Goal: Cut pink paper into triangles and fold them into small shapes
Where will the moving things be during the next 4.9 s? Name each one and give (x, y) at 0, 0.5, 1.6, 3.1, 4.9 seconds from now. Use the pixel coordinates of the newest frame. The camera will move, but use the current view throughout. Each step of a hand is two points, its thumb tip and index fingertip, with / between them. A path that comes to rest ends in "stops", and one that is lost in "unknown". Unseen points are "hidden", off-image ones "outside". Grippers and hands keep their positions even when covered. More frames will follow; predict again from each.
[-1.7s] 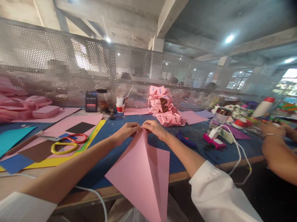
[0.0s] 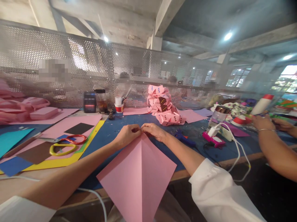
pink paper sheet: (138, 174) (137, 173) (141, 164) (143, 154) hidden
left hand: (140, 132)/(140, 135) (140, 131)/(140, 134) (138, 136)/(139, 137) (136, 127)/(135, 120) unknown
right hand: (141, 130)/(142, 131) (140, 129)/(142, 130) (143, 131)/(144, 133) (143, 124)/(144, 124) (73, 146)/(75, 144)

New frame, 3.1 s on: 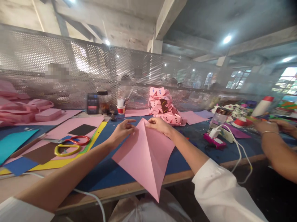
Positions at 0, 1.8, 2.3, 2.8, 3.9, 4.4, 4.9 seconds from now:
pink paper sheet: (145, 154) hidden hidden (140, 154) (138, 139) (138, 138) (131, 122)
red and yellow scissors: (70, 144) (70, 144) (64, 145) (89, 115) (158, 126) (157, 128) (155, 133)
right hand: (145, 125)/(146, 125) (78, 147)/(79, 144) (68, 149)/(75, 144) (80, 124)/(88, 126) (152, 131)/(156, 129) (150, 130)/(155, 130) (146, 135)/(152, 132)

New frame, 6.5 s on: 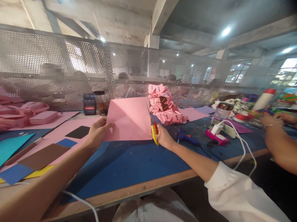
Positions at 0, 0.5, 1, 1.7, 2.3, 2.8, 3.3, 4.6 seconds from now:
pink paper sheet: (129, 119) (122, 117) (115, 135) (123, 131) (121, 132) (117, 130) (102, 126) (97, 127)
red and yellow scissors: (154, 129) (157, 128) (160, 125) (165, 123) (161, 125) (158, 127) (153, 140) (152, 145)
left hand: (115, 124)/(113, 121) (113, 123)/(110, 119) (108, 125)/(110, 123) (110, 120)/(111, 120) (109, 118)/(105, 116) (104, 117)/(100, 116) (89, 114)/(86, 114) (84, 113)/(84, 110)
right hand: (149, 135)/(153, 130) (149, 129)/(153, 128) (156, 120)/(155, 127) (154, 124)/(158, 123) (151, 128)/(154, 126) (150, 128)/(152, 130) (153, 135)/(154, 148) (152, 140)/(153, 158)

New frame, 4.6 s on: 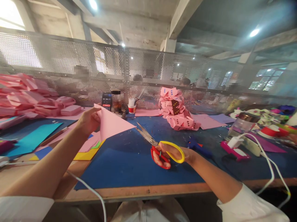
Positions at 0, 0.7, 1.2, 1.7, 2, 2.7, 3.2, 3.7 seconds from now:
left hand: (102, 110)/(102, 107) (105, 109)/(104, 105) (103, 108)/(101, 103) (101, 107)/(97, 102) stops
right hand: (161, 143)/(161, 163) (160, 144)/(160, 161) (159, 146)/(161, 162) (157, 149)/(160, 162) (156, 149)/(160, 161) stops

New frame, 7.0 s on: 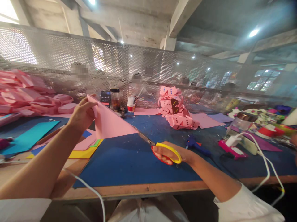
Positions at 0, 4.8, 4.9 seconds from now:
right hand: (153, 148)/(163, 159) (154, 148)/(161, 161) (160, 151)/(165, 160)

